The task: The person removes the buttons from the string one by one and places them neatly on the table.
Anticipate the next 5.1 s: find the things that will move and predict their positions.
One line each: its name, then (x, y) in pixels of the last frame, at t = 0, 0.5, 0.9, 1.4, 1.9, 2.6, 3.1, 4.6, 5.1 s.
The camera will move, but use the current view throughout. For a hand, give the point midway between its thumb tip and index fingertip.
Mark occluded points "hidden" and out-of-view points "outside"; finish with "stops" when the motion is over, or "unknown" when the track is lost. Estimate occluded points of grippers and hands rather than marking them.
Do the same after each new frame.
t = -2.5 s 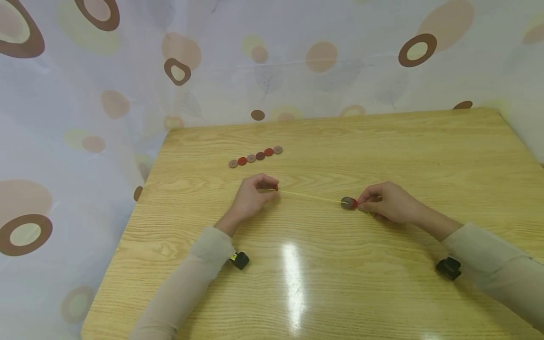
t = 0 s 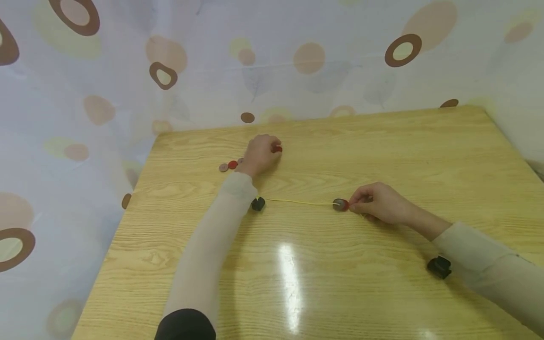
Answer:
dark brown button: (338, 204) (338, 204) (338, 204) (340, 203) (340, 203) (336, 202) (334, 203) (325, 200) (322, 200)
yellow string: (309, 203) (321, 203) (284, 200) (286, 200) (285, 200) (285, 200) (285, 200) (314, 201) (314, 202)
left hand: (286, 149) (321, 179) (344, 203) (349, 203) (349, 206) (347, 204) (345, 205) (335, 202) (330, 201)

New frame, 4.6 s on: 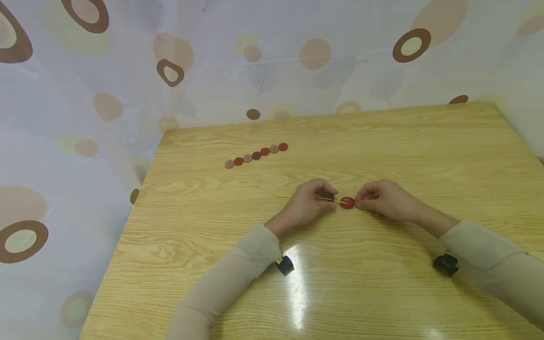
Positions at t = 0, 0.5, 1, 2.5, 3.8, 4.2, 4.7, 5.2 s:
dark brown button: (331, 197) (327, 197) (322, 197) (307, 196) (294, 195) (290, 194) (283, 193) (278, 192)
left hand: (340, 199) (336, 198) (331, 198) (318, 197) (305, 195) (299, 195) (293, 193) (288, 192)

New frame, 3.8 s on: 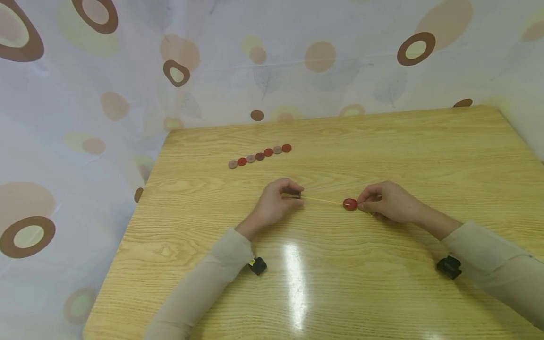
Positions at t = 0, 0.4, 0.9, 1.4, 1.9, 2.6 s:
dark brown button: (298, 195) (293, 195) (286, 194) (281, 192) (276, 193) hidden
left hand: (308, 196) (302, 196) (296, 194) (291, 193) (286, 192) unknown

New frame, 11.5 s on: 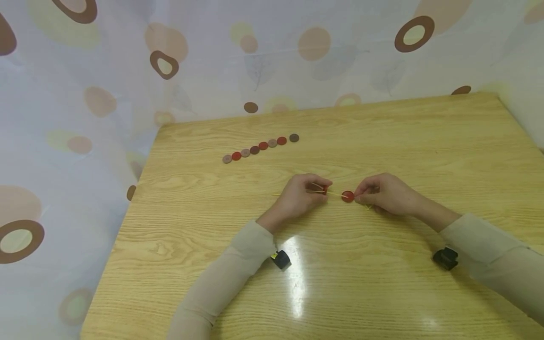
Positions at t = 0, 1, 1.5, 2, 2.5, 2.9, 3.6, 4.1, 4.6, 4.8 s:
red button: (324, 190) (319, 191) (314, 190) (310, 191) (306, 191) (300, 190) (296, 190) (291, 189) (284, 189) (281, 190)
yellow string: (328, 194) (327, 194) (325, 193) (323, 194) (321, 194) (318, 194) stops
left hand: (333, 191) (327, 191) (324, 191) (320, 191) (316, 191) (311, 190) (305, 191) (300, 190) (294, 190) (292, 190)

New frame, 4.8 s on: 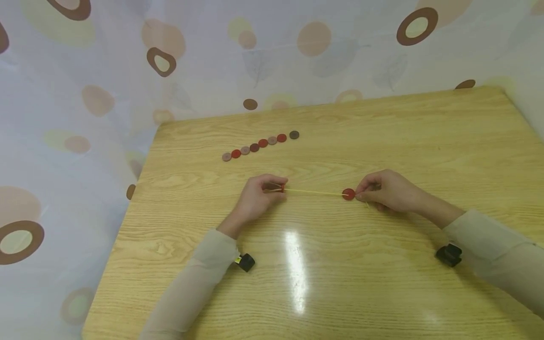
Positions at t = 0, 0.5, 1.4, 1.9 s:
red button: (281, 188) (277, 186) (267, 188) hidden
left hand: (292, 188) (287, 187) (277, 188) unknown

